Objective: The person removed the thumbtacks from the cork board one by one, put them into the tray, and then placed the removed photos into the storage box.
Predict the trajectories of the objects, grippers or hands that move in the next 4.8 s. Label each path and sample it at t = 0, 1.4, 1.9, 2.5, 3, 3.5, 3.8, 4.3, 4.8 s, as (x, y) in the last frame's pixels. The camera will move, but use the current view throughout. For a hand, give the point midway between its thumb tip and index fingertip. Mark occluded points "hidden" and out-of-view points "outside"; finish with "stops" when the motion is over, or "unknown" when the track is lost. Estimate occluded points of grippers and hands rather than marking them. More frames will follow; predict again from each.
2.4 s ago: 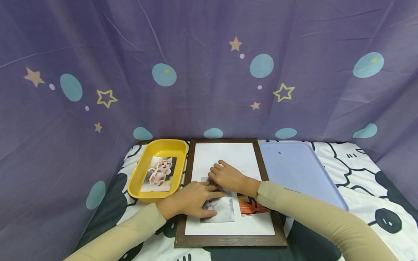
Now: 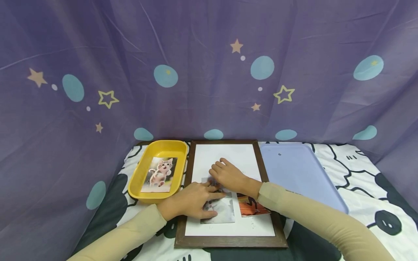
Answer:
right hand: (208, 179) (212, 169) (226, 166) (263, 156) (276, 151) (279, 153) (280, 155) stops

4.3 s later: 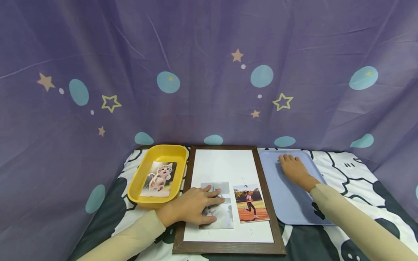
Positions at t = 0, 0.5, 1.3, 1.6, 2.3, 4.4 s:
small metal thumbtack: hidden hidden hidden hidden (259, 155) (280, 165)
right hand: (278, 162) (278, 164) (277, 163) (276, 161) (254, 155) (222, 174)

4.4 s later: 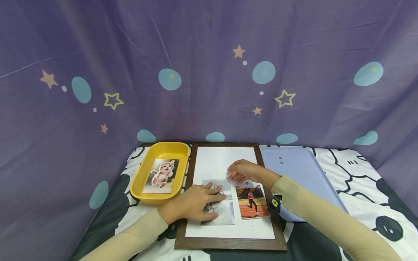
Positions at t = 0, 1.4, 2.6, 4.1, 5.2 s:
grey-toned photo: (218, 203) (218, 202) (217, 202) (208, 192) (186, 168)
left hand: (219, 206) (218, 205) (176, 156) (142, 160) (141, 160)
right hand: (223, 171) (224, 184) (224, 184) (217, 174) (197, 151)

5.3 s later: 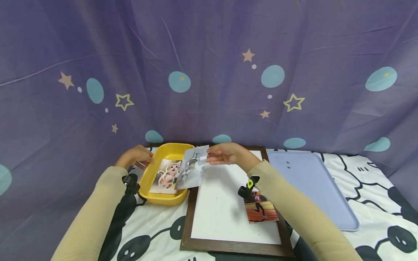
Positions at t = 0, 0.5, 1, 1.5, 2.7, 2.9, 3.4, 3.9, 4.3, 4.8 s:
grey-toned photo: (192, 167) (189, 168) (183, 172) (176, 172) (170, 172) (169, 173) (166, 174) stops
right hand: (203, 152) (196, 152) (186, 157) (182, 159) (179, 158) (178, 158) (178, 159) (180, 157) stops

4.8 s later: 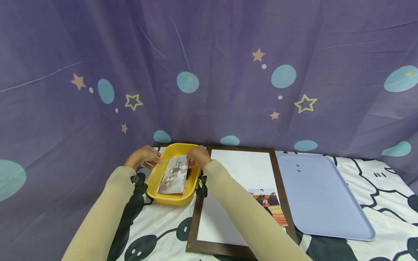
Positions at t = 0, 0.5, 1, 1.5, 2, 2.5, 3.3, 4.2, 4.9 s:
left hand: (157, 159) (157, 159) (157, 160) (157, 159) (156, 160) (157, 159) (157, 160) (157, 160) (190, 143)
right hand: (188, 157) (188, 156) (185, 159) (185, 159) (186, 158) (186, 158) (183, 156) (190, 147) (234, 155)

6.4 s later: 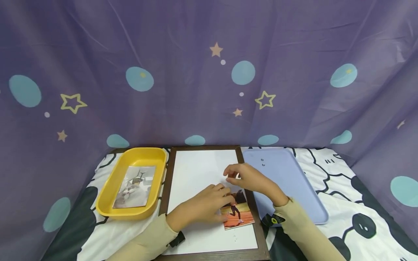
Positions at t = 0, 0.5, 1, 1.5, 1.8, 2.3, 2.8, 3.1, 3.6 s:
right hand: (221, 178) (224, 188) stops

